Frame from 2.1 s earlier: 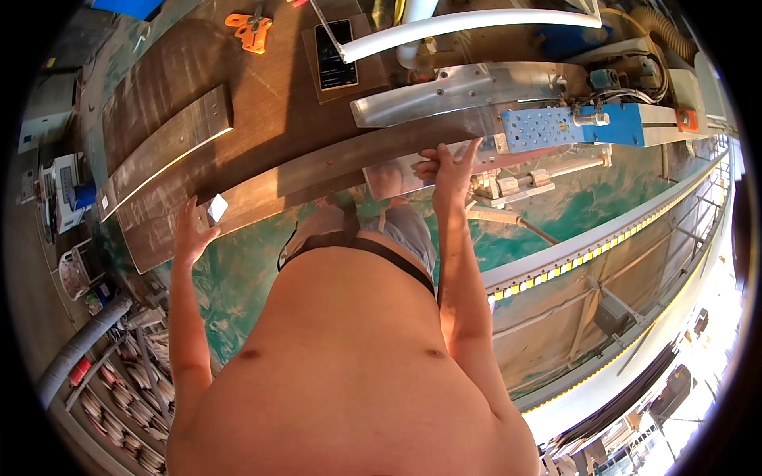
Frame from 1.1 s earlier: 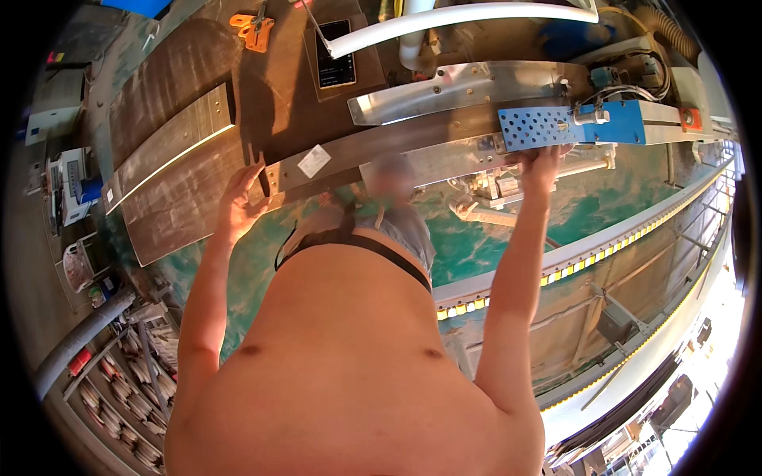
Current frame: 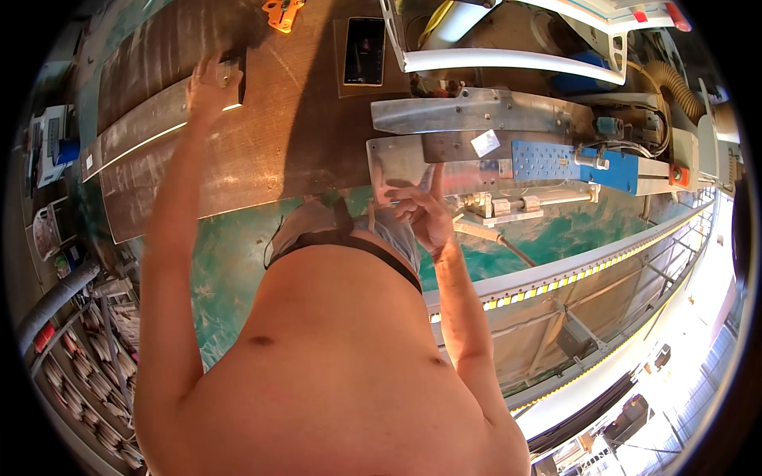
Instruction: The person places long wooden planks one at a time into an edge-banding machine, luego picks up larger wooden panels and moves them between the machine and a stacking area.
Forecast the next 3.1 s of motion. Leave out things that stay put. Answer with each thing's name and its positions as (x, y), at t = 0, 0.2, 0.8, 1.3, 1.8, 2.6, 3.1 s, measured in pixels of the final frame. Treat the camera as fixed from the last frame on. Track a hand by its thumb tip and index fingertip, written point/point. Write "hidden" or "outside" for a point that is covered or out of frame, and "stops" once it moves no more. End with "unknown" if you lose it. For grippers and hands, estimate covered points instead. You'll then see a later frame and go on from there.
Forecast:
long wide brown plank with label: (155, 119) (156, 116) (204, 175) (289, 180) (351, 168) (359, 168) (377, 163)
left hand: (245, 75)/(223, 53) (236, 85)/(213, 67) (317, 185)/(300, 151) (246, 212)/(232, 159) (253, 210)/(258, 156) (260, 211)/(239, 165) (193, 234)/(182, 207)
right hand: (420, 192)/(440, 163) (447, 183)/(464, 162) (322, 204)/(321, 199) (445, 211)/(438, 211) (452, 203)/(476, 195) (461, 187)/(487, 184) (467, 183)/(497, 183)

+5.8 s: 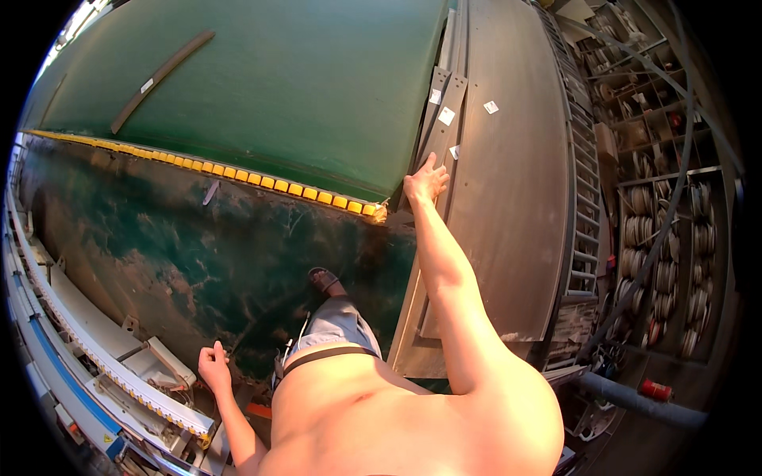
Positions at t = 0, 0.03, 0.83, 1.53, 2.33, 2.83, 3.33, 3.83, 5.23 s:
short narrow drilled plank: (439, 137) (439, 138) (420, 139) (307, 205) (160, 282) outside outside outside outside
short narrow drilled plank: (430, 117) (430, 117) (430, 117) (454, 131) (165, 273) outside outside outside outside
short narrow brown plank: (157, 77) (157, 77) (157, 77) (157, 77) (407, 129) (205, 155) (208, 398) (210, 399) (174, 411)
left hand: (218, 344)/(221, 358) (220, 340)/(223, 355) (342, 209)/(345, 204) (314, 202)/(324, 203) (159, 271)/(167, 240) outside outside outside (194, 455)/(188, 463)
right hand: (411, 180)/(436, 156) (412, 180)/(435, 156) (396, 204)/(415, 177) (451, 184)/(460, 166) (389, 120)/(427, 117) (179, 253)/(175, 232) (199, 439)/(193, 450) (175, 439)/(164, 426) (163, 427)/(163, 421)

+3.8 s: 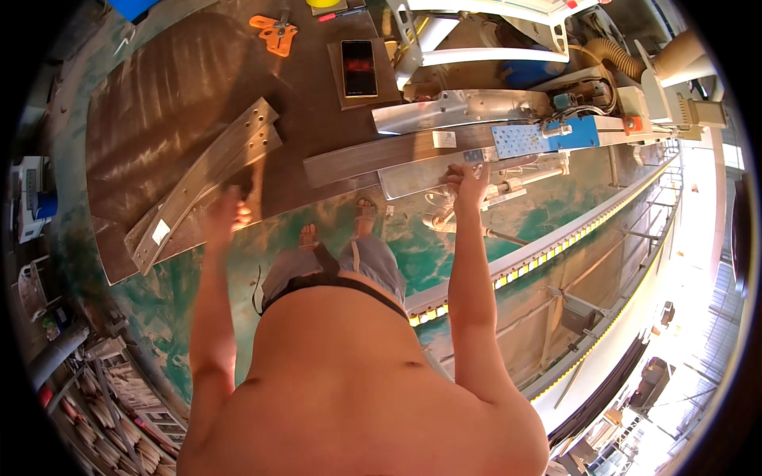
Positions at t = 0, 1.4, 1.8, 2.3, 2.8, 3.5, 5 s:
short narrow drilled plank: (200, 176) (200, 176) (201, 173) (285, 187) (405, 152) (403, 152) (493, 136)
short narrow brown plank: (402, 150) (454, 138) hidden hidden hidden hidden hidden
left hand: (238, 192)/(242, 202) (431, 156)/(440, 131) (224, 182)/(200, 150) (276, 209)/(273, 173) (347, 186)/(360, 155) (290, 200)/(289, 164) (404, 163)/(413, 133)
right hand: (462, 165)/(478, 160) (483, 190)/(481, 178) (436, 205)/(432, 193) (410, 212)/(405, 199) (444, 161)/(468, 159) (441, 161)/(467, 155) (510, 158)/(509, 148)

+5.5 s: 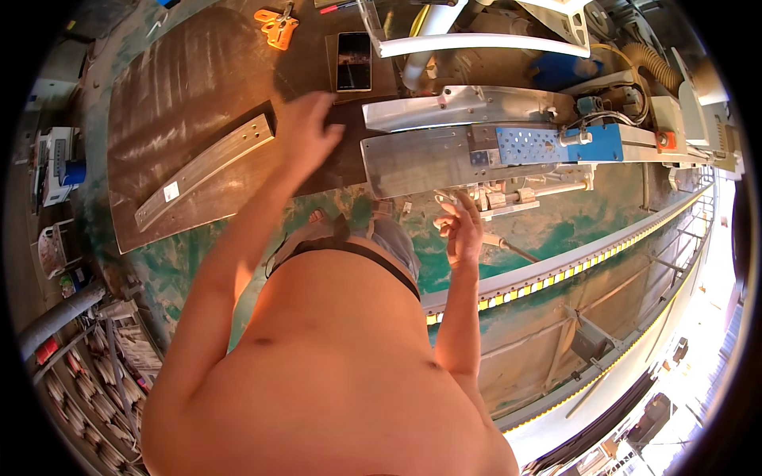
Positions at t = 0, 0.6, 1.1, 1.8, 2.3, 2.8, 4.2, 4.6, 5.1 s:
short narrow drilled plank: (202, 168) (276, 190) (393, 156) (389, 149) (392, 148) (451, 143) hidden hidden hidden
left hand: (339, 131)/(330, 98) (329, 207)/(337, 165) (292, 186)/(290, 148) (277, 195)/(272, 156) (273, 196)/(276, 157) (326, 178)/(330, 142) (440, 343)/(435, 333) (367, 457)/(371, 457) (346, 462)/(356, 460)
right hand: (460, 206)/(460, 192) (381, 196)/(378, 198) (452, 177)/(472, 169) (439, 163)/(472, 159) (439, 166)/(470, 161) (492, 157)/(491, 149) (337, 460)/(333, 461) (344, 458)/(325, 461) (334, 459)/(329, 458)

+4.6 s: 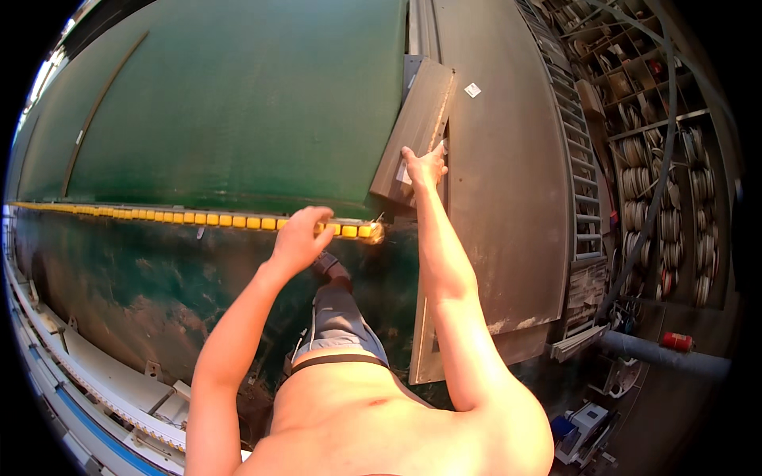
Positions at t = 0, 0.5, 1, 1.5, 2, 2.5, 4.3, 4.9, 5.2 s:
short wide grooved board: (416, 133) (426, 129) (400, 118) (155, 212) (191, 437) (200, 433) (474, 273) stops
short slim brown strip: (412, 71) (412, 71) (430, 124) (171, 203) (188, 419) (197, 416) (457, 270) stops
stack of large brown panels: (500, 161) (500, 161) (500, 161) (500, 161) (500, 161) (500, 161) (500, 161) (482, 153) (480, 168)
left hand: (333, 231)/(330, 216) (401, 163)/(384, 148) (384, 134)/(376, 146) (163, 258)/(173, 259) (201, 446)/(211, 446) (207, 442)/(228, 444) (431, 275)/(398, 263) (411, 274)/(394, 269) (406, 298)/(393, 294)
right hand: (407, 153)/(446, 148) (426, 159)/(434, 157) (430, 144)/(443, 140) (411, 138)/(424, 130) (420, 153)/(431, 143) (367, 134)/(377, 122) (551, 247)/(566, 243) (544, 215)/(542, 217) (545, 233)/(542, 233)

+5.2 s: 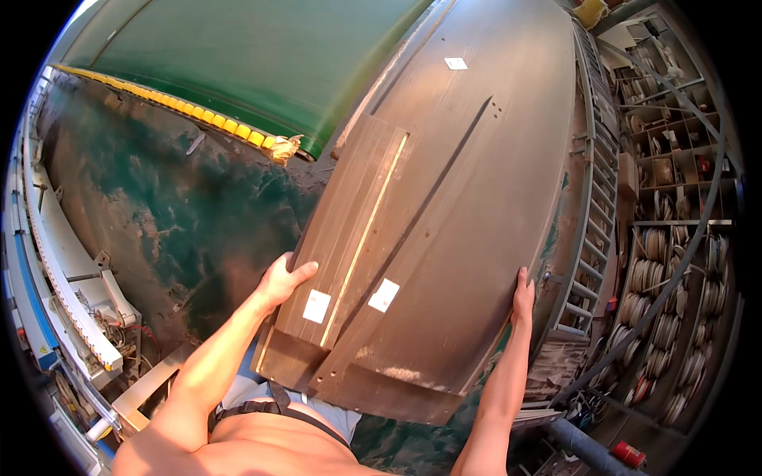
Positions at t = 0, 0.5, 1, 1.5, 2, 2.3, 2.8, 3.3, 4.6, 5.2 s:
stack of large brown panels: (464, 155) (463, 144) (464, 153) (442, 146) (308, 257) stops
left hand: (317, 265)/(313, 260) (303, 263)/(291, 245) (294, 250)/(276, 220) (293, 258)/(280, 233) (302, 274)/(309, 260) (220, 267)/(225, 270) (237, 269)/(240, 269) (221, 230)/(222, 219) (300, 264)/(271, 241) (355, 90)/(345, 87)
right hand: (526, 267)/(524, 270) (519, 268)/(529, 270) (509, 254)/(520, 256) (511, 256)/(529, 262) (341, 276)/(352, 258) (255, 257)/(263, 251) (323, 261)/(331, 260) (180, 328)/(186, 317) (511, 392)/(509, 396) (596, 168)/(593, 165)

